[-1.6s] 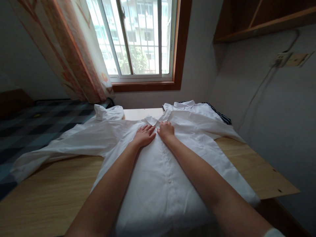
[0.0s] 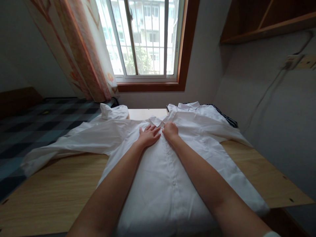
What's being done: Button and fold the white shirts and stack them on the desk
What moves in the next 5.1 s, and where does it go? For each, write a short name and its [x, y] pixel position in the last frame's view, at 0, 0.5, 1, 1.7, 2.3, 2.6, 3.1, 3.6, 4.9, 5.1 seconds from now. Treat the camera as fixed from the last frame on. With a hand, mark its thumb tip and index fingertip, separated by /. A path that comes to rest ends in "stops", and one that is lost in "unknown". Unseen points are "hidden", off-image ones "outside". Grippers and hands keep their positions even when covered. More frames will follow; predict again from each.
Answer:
right hand: [163, 129]/[164, 128] [165, 127]/[165, 127] [165, 127]/[165, 128] [164, 127]/[164, 128] [164, 127]/[163, 128] [164, 129]/[163, 129] [163, 130]/[162, 128] [162, 129]/[161, 124] [185, 120]/[188, 117] [189, 121]/[190, 118]

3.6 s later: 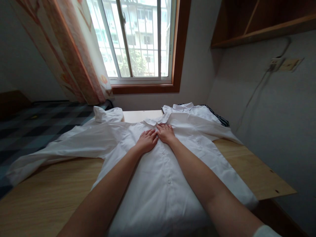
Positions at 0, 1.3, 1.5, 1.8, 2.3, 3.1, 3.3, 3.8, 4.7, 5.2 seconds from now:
left hand: [158, 138]/[158, 133] [158, 137]/[158, 132] [158, 138]/[159, 132] [158, 137]/[159, 132] [158, 137]/[159, 132] [130, 131]/[130, 132] [129, 133]/[131, 134] [147, 143]/[145, 137] [123, 127]/[121, 120] [128, 121]/[126, 119]
right hand: [158, 130]/[156, 126] [180, 121]/[183, 118] [184, 122]/[184, 119] [190, 123]/[188, 120] [163, 138]/[163, 132] unknown

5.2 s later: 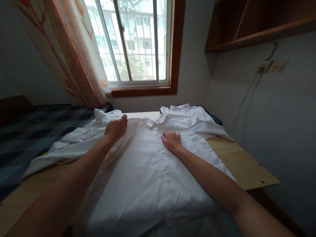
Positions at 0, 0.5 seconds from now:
left hand: [127, 121]/[125, 120] [165, 157]/[168, 158]
right hand: [162, 135]/[162, 135] [156, 133]/[154, 126]

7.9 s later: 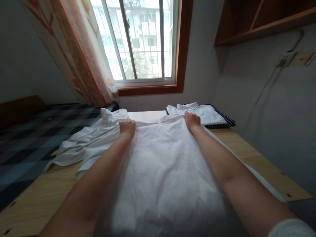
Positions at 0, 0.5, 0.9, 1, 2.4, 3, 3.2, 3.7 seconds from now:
left hand: [132, 123]/[133, 124] [159, 136]/[158, 130] [154, 135]/[149, 129] [148, 134]/[144, 129] unknown
right hand: [185, 116]/[186, 115] [164, 132]/[162, 129] [160, 138]/[161, 131] [164, 138]/[165, 130] [194, 133]/[192, 128] [150, 154]/[153, 144] [161, 157]/[161, 147] [190, 149]/[189, 140]

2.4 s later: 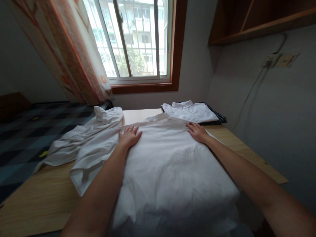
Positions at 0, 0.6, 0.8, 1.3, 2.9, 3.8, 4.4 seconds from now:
right hand: [189, 130]/[187, 125] [147, 150]/[150, 141] [157, 153]/[158, 144] [185, 145]/[184, 137] [161, 145]/[160, 138] [160, 145]/[159, 139] [170, 134]/[166, 130]

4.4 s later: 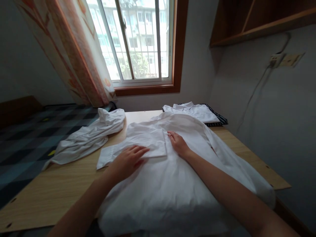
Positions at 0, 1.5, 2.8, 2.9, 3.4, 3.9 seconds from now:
left hand: [144, 160]/[150, 152] [178, 141]/[187, 132] [130, 153]/[138, 149] [128, 152]/[137, 148] [118, 158]/[129, 149] [141, 142]/[143, 137]
right hand: [170, 135]/[166, 132] [183, 123]/[177, 128] [203, 122]/[202, 126] [206, 128]/[206, 131] [214, 167]/[207, 163] [161, 156]/[154, 151]

